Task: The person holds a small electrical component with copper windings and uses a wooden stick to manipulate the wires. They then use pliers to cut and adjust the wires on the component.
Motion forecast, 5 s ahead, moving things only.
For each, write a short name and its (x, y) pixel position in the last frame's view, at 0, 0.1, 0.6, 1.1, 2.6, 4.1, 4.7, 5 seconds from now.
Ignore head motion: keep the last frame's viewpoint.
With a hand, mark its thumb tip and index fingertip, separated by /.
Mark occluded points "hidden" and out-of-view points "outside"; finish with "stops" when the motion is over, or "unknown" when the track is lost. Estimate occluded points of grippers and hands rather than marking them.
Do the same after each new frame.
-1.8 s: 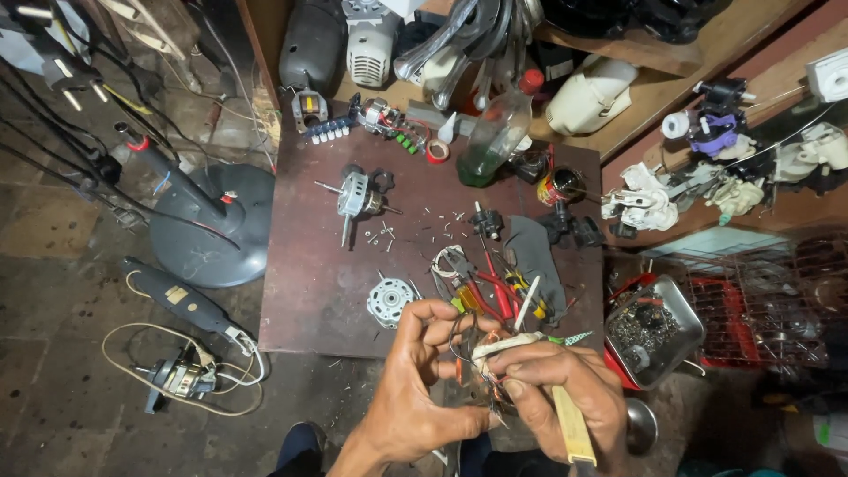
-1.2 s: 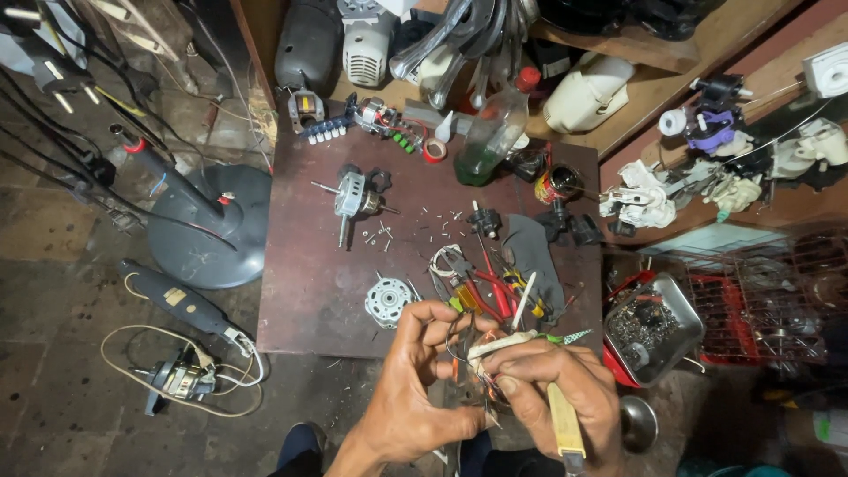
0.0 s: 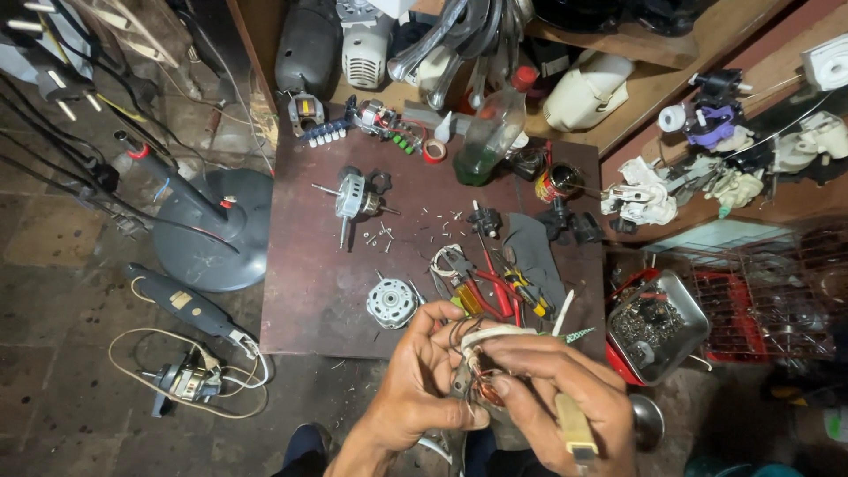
motor stator with copper windings and wires: (486, 367) (489, 366) (475, 351) (472, 346) (481, 345) (474, 333) (463, 325) (467, 324)
yellowish stick-like utility knife: (575, 427) (592, 435) (567, 451) (532, 448) (557, 407) (587, 402) (573, 399) (579, 392)
left hand: (482, 419)/(462, 319) (477, 416)/(459, 316) (464, 404)/(427, 306) (469, 395)/(424, 306) (477, 395)/(437, 307) (482, 383)/(424, 308) (477, 367)/(409, 310) (477, 367)/(410, 305)
right hand: (499, 382)/(492, 359) (511, 381)/(513, 352) (480, 412)/(497, 418) (459, 394)/(471, 386) (484, 376)/(485, 375) (511, 377)/(512, 375) (493, 381)/(502, 368) (507, 361)/(507, 350)

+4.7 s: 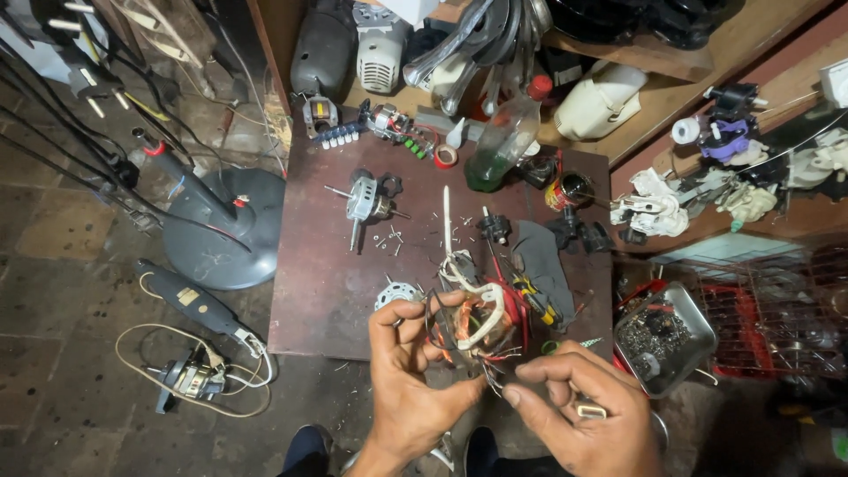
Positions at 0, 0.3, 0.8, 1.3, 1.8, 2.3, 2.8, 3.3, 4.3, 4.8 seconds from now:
motor stator with copper windings and wires: (480, 331) (484, 331) (487, 339) (494, 347) (495, 340) (492, 336) (486, 333) stops
yellowish stick-like utility knife: (590, 409) (596, 403) (590, 390) (589, 374) (596, 383) (585, 407) (569, 435) (563, 435) (570, 391) (577, 408)
left hand: (493, 375)/(426, 315) (492, 375)/(427, 310) (493, 391)/(430, 306) (501, 401)/(445, 310) (497, 397)/(441, 309) (501, 386)/(437, 311) (499, 382)/(433, 310) (498, 381)/(434, 312) (497, 376)/(432, 314) (493, 379)/(428, 306)
right hand: (508, 389)/(517, 376) (523, 370)/(523, 358) (529, 359)/(520, 343) (526, 358)/(511, 333) (536, 367)/(527, 368) (522, 377)/(517, 369) (518, 373)/(513, 351) (514, 364)/(512, 343) (513, 366)/(510, 358) (515, 362)/(517, 343)

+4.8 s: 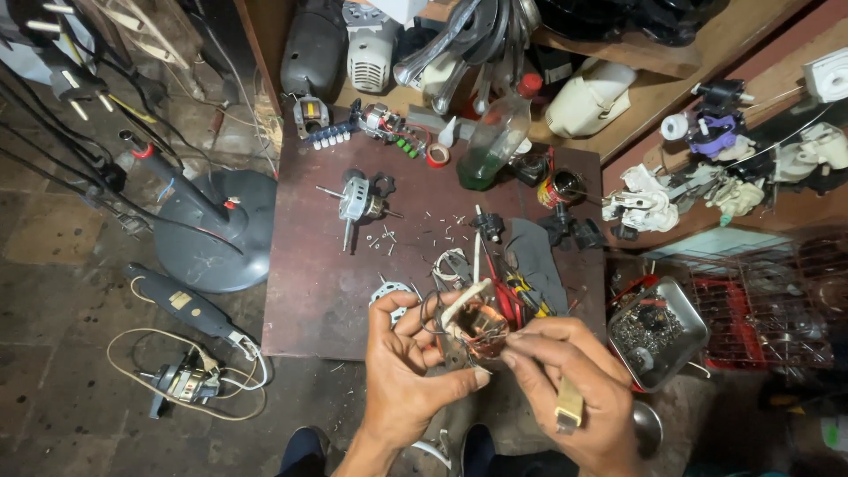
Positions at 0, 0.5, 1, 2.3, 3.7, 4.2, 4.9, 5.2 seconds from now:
yellowish stick-like utility knife: (568, 404) (550, 406) (542, 406) (567, 403) (569, 360) (578, 389) (528, 407) (553, 381)
right hand: (507, 359)/(509, 341) (500, 358)/(499, 338) (504, 358)/(502, 347) (501, 361)/(504, 347) (504, 363)/(500, 368) (504, 357)/(511, 348) (496, 360)/(496, 356) (501, 359)/(503, 376)

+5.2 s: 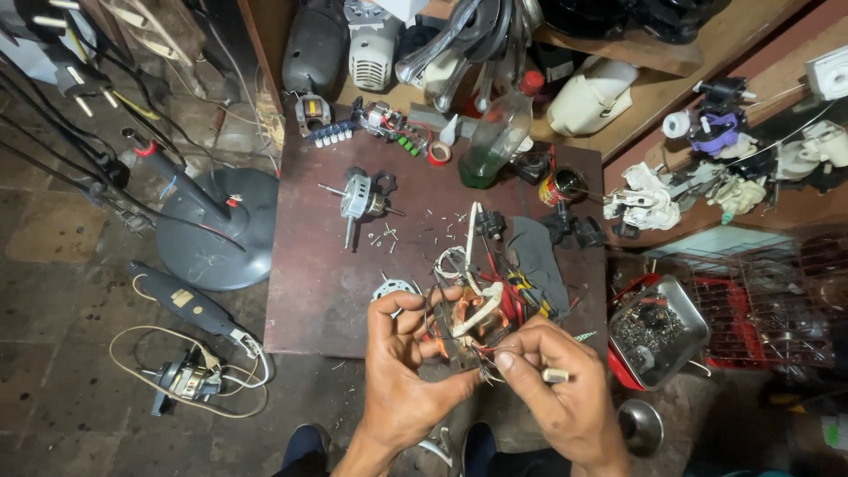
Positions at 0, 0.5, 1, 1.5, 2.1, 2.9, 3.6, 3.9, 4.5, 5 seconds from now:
yellowish stick-like utility knife: (555, 376) (587, 378) (552, 421) (534, 403) (543, 404) (575, 415) (561, 425) (563, 430) (547, 404) (561, 376)
right hand: (504, 354)/(505, 371) (517, 360)/(515, 337) (500, 358)/(500, 347) (503, 355)/(508, 363) (508, 357)/(510, 364) (506, 369)/(516, 348) (497, 364)/(505, 354) (499, 367)/(508, 352) (505, 366)/(508, 363) (505, 368)/(496, 362)

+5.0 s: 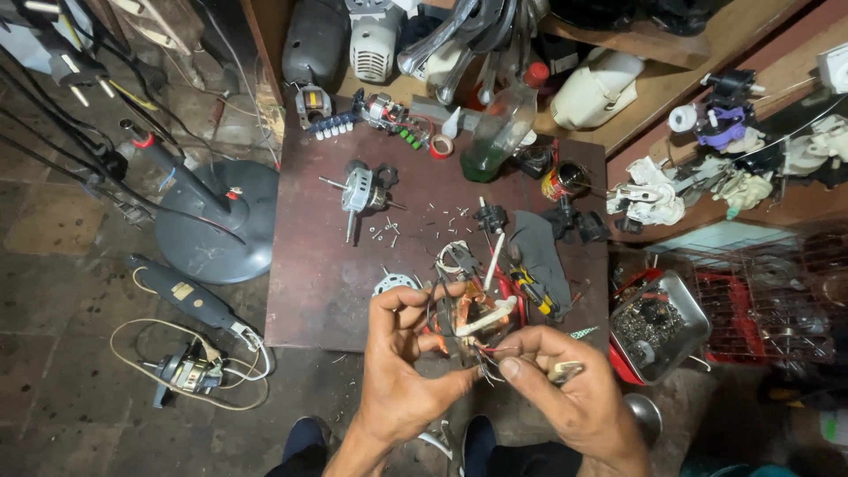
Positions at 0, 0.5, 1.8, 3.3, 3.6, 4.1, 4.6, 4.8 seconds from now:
yellowish stick-like utility knife: (564, 372) (562, 419) (590, 378) (581, 353) (568, 395) (551, 402) (559, 358) (561, 340)
right hand: (508, 364)/(499, 358) (498, 360)/(505, 348) (515, 361)/(519, 349) (512, 366)/(508, 344) (505, 358)/(507, 343) (499, 358)/(501, 349) (507, 354)/(502, 361) (505, 355)/(502, 361)

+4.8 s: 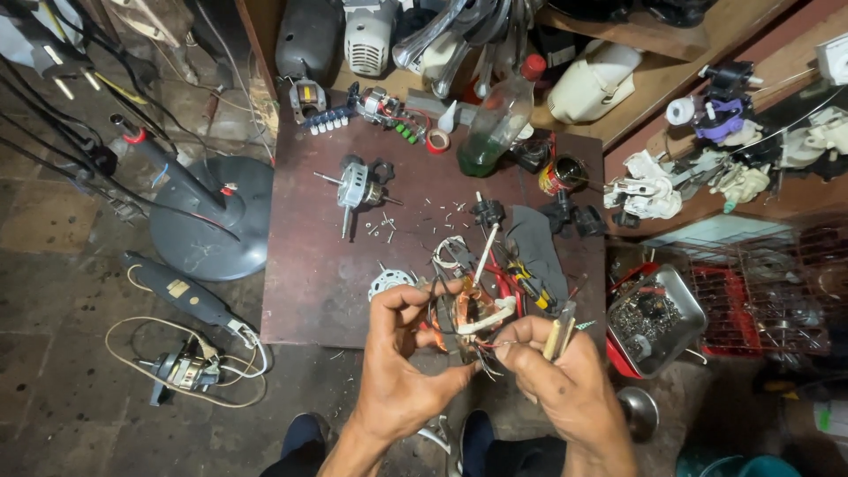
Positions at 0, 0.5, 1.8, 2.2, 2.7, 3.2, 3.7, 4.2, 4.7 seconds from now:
motor stator with copper windings and wires: (477, 318) (473, 319) (478, 318) (471, 321) (471, 320) (473, 320) (471, 315) (442, 300) (444, 298)
yellowish stick-like utility knife: (558, 334) (579, 367) (559, 330) (578, 341) (563, 391) (554, 350) (577, 335) (560, 361) (534, 348)
left hand: (482, 362)/(431, 301) (483, 365)/(421, 297) (483, 369)/(433, 297) (482, 366)/(423, 298) (481, 367)/(421, 297) (483, 367)/(426, 298) (483, 367)/(420, 296) (460, 341)/(382, 305) (454, 337)/(386, 314)
right hand: (502, 349)/(499, 356) (510, 345)/(513, 335) (502, 353)/(507, 362) (510, 359)/(503, 344) (493, 354)/(494, 336) (502, 345)/(501, 354) (534, 348)/(534, 319) (504, 353)/(500, 350) (478, 345)/(481, 339)

